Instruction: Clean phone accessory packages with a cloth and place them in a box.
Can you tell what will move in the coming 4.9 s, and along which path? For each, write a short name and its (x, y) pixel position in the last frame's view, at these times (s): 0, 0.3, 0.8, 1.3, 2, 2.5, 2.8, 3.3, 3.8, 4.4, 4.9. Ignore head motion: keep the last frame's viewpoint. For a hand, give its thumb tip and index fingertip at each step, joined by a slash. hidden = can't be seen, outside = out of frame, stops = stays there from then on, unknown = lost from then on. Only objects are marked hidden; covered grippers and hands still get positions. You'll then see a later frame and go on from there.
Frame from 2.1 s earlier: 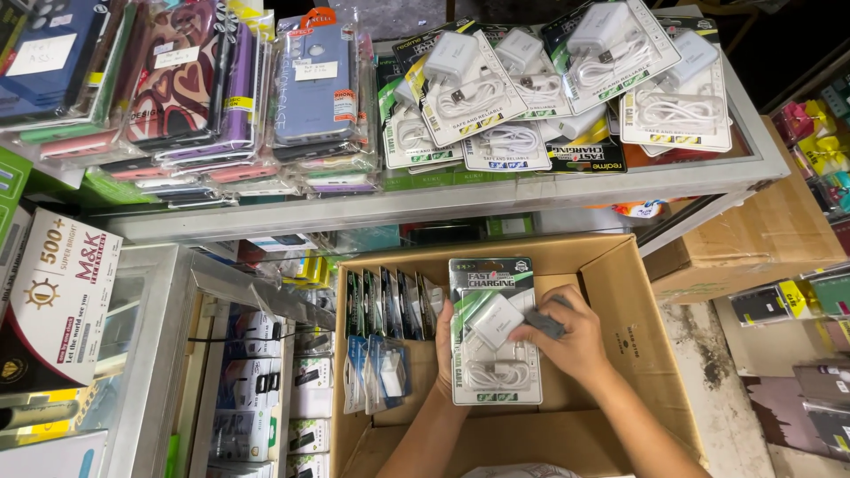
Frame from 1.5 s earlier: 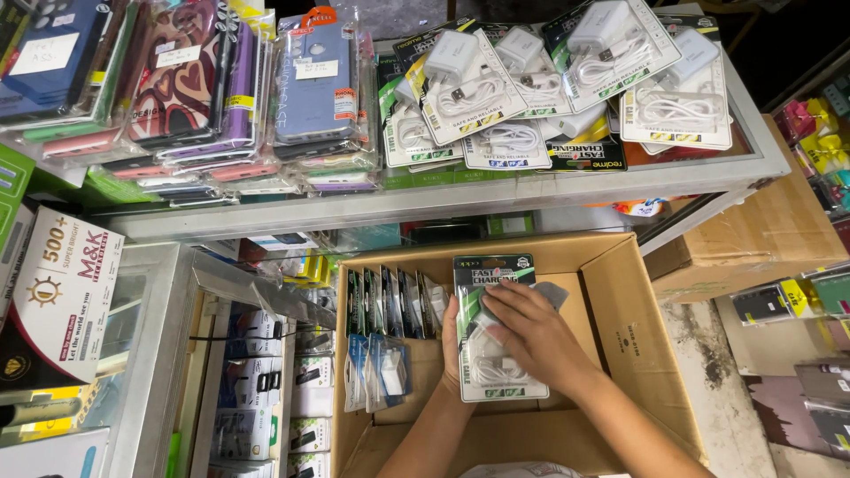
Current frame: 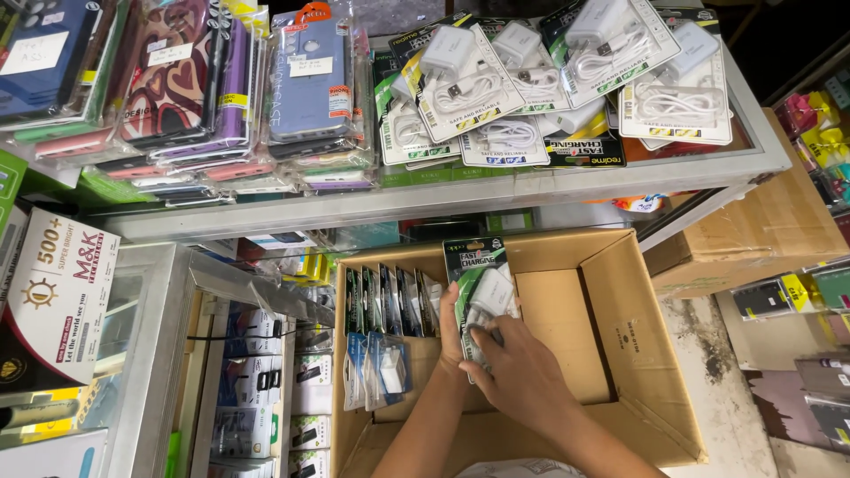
green-trimmed charger package: (483, 308) (476, 303) (455, 296) (478, 321) (481, 332) (479, 297) (503, 303) (473, 304) (446, 299) stops
dark grey cloth: (491, 340) (482, 355) (526, 353) (538, 319) (538, 284) (528, 384) (545, 366) (524, 346) (504, 344) (476, 347) (478, 346)
left hand: (451, 282)/(504, 279) (437, 278)/(490, 271) (403, 282)/(476, 266) (432, 297)/(482, 289) (442, 303)/(499, 296) (438, 285)/(457, 273) (457, 307)/(469, 307) (442, 321)/(449, 330) (442, 323)/(439, 339) (448, 332)/(450, 337) (449, 328)/(445, 337)
right hand: (466, 367)/(475, 332) (461, 381)/(464, 352) (512, 362)/(507, 344) (527, 326)/(516, 310) (546, 302)/(523, 285) (537, 341)/(520, 344) (551, 326)/(540, 321) (513, 313)/(506, 312) (490, 322)/(487, 313) (461, 337)/(463, 317) (462, 337)/(460, 317)

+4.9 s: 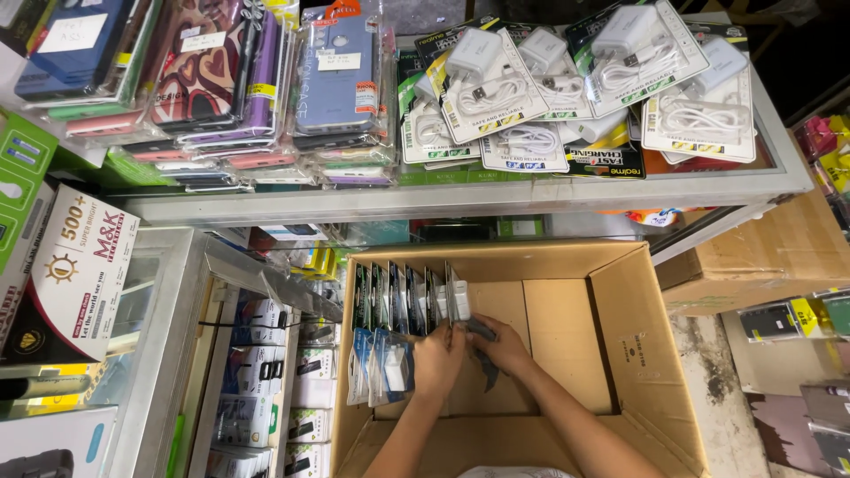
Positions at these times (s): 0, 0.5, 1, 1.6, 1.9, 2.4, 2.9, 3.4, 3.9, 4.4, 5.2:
yellow-trimmed realme charger package: (482, 80) (482, 80) (482, 80) (480, 73) (535, 191) (512, 320) (472, 304) (466, 289) (468, 297) (484, 315) (514, 345)
dark grey cloth: (483, 348) (506, 346) (519, 347) (520, 351) (565, 314) (579, 316) (531, 375) (490, 366) (533, 351) (539, 346) (556, 296)
left hand: (458, 327)/(453, 336) (457, 309)/(442, 339) (456, 136)/(466, 137) (459, 141)/(470, 141) (456, 222)/(469, 227) (445, 264)/(461, 265) (423, 291)/(483, 260) (407, 277)/(473, 243) (397, 280)/(480, 249) (425, 288)/(509, 269) (468, 310)/(548, 309)
right hand: (468, 338)/(468, 318) (493, 326)/(493, 316) (521, 320)/(506, 324) (518, 333)/(502, 331) (570, 293)/(560, 284) (572, 306)/(560, 299) (528, 328)/(514, 335) (488, 387)/(483, 354) (526, 366)/(520, 341) (527, 363)/(523, 343) (573, 303)/(558, 290)

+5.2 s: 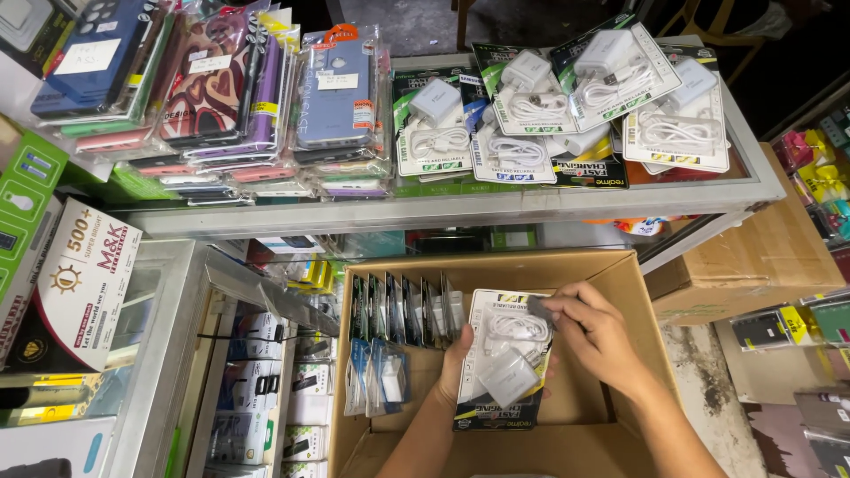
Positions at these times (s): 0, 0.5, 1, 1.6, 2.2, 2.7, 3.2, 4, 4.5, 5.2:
yellow-trimmed realme charger package: (505, 358) (516, 358) (498, 341) (501, 343) (498, 343) (500, 355) (505, 344) (497, 342) stops
dark grey cloth: (545, 309) (510, 317) (494, 367) (519, 340) (510, 352) (520, 343) (534, 342) (525, 331) (521, 360) (520, 359)
left hand: (459, 324)/(537, 323) (477, 317)/(530, 323) (449, 300)/(518, 300) (461, 303)/(509, 301) (478, 303)/(517, 306) (470, 296)/(536, 335) (504, 354)/(511, 310) (489, 333)/(516, 322) (485, 335)/(513, 334) (487, 332)/(512, 336)
right hand: (561, 316)/(546, 303) (517, 337)/(504, 319) (489, 393)/(485, 365) (496, 382)/(502, 313) (507, 386)/(498, 340) (501, 371)/(510, 320) (512, 325)/(511, 312) (498, 364)/(508, 323) (511, 382)/(496, 371) (505, 370)/(505, 348)

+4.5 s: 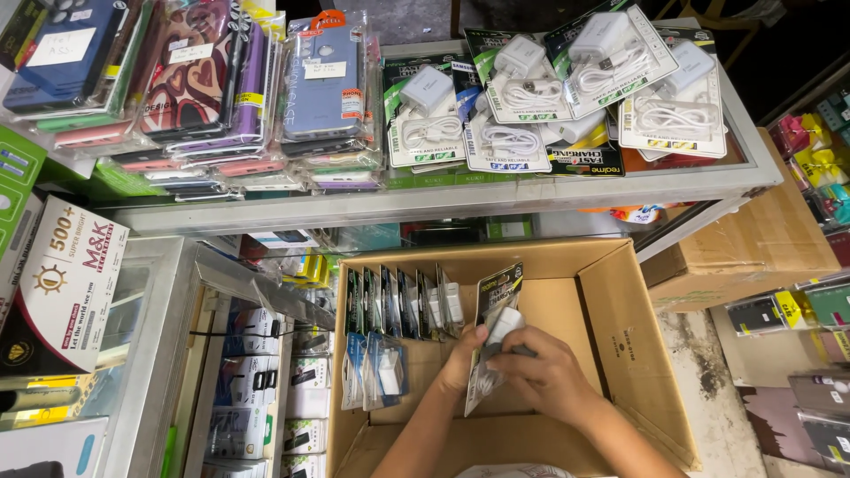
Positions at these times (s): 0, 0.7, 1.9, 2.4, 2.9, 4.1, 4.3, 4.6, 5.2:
yellow-trimmed realme charger package: (493, 337) (494, 337) (493, 335) (494, 339) (499, 338) (497, 345) (491, 336) (472, 323) (500, 341)
dark grey cloth: (518, 352) (517, 351) (514, 342) (507, 322) (509, 318) (564, 309) (537, 312) (522, 339) (543, 306)
left hand: (482, 328)/(510, 327) (484, 324)/(509, 328) (490, 334)/(510, 317) (473, 321)/(514, 321) (478, 319)/(515, 320) (455, 319)/(529, 312) (446, 307)/(495, 296) (422, 297)/(495, 279) (460, 307)/(512, 305)
right hand: (508, 374)/(493, 363) (502, 362)/(501, 340) (501, 356)/(510, 320) (497, 336)/(491, 315) (503, 329)/(495, 309) (555, 305)/(550, 292) (531, 317)/(525, 289) (522, 355)/(510, 329) (544, 325)/(521, 295)

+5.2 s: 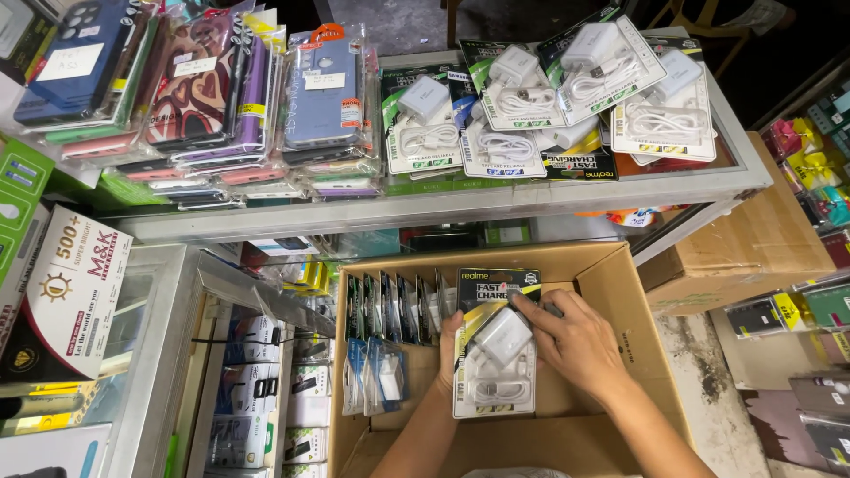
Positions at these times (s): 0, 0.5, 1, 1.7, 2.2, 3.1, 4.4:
yellow-trimmed realme charger package: (497, 343) (504, 346) (485, 319) (477, 313) (489, 328) (473, 316) (462, 312)
dark grey cloth: (538, 307) (520, 293) (503, 314) (481, 342) (501, 335) (521, 345) (505, 399)
left hand: (456, 309)/(508, 306) (458, 310)/(529, 318) (442, 291)/(505, 285) (439, 295)/(489, 276) (465, 277)/(498, 292) (424, 275)/(498, 268) (406, 288)/(478, 262)
right hand: (539, 326)/(515, 296) (525, 312)/(506, 287) (476, 381)/(472, 354) (474, 371)/(476, 338) (516, 359)/(483, 327) (527, 364)/(506, 328) (495, 407)/(491, 382)

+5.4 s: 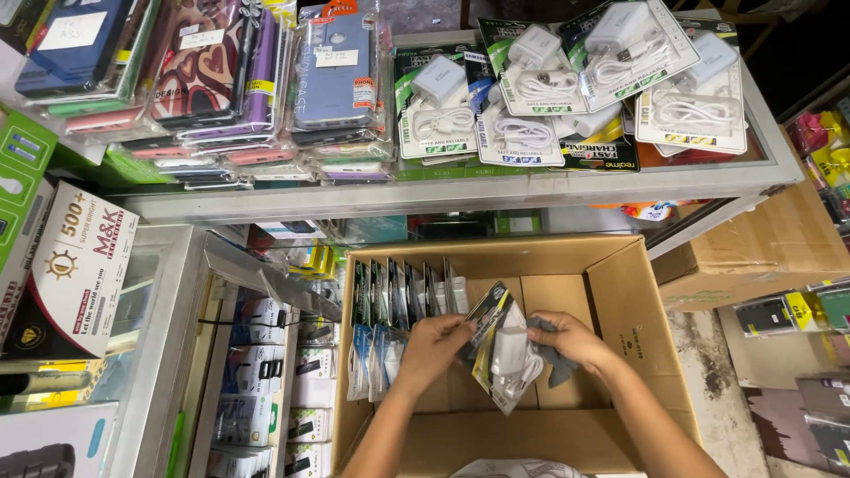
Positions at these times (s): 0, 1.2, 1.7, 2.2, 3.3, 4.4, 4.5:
yellow-trimmed realme charger package: (501, 349) (469, 295) (467, 291) (470, 291) (482, 284) (528, 288) (525, 286)
dark grey cloth: (551, 351) (494, 340) (538, 325) (531, 335) (481, 372) (557, 334) (550, 333)
left hand: (471, 326)/(479, 328) (470, 311)/(466, 284) (464, 308)/(465, 291) (473, 317)/(467, 297) (469, 313)/(463, 302) (492, 336)/(490, 326) (494, 339)/(494, 326)
right hand: (527, 333)/(522, 334) (483, 323)/(484, 301) (535, 304)/(529, 301) (524, 313)/(518, 311) (503, 384)/(497, 382) (560, 309)/(554, 311) (552, 308)/(545, 314)

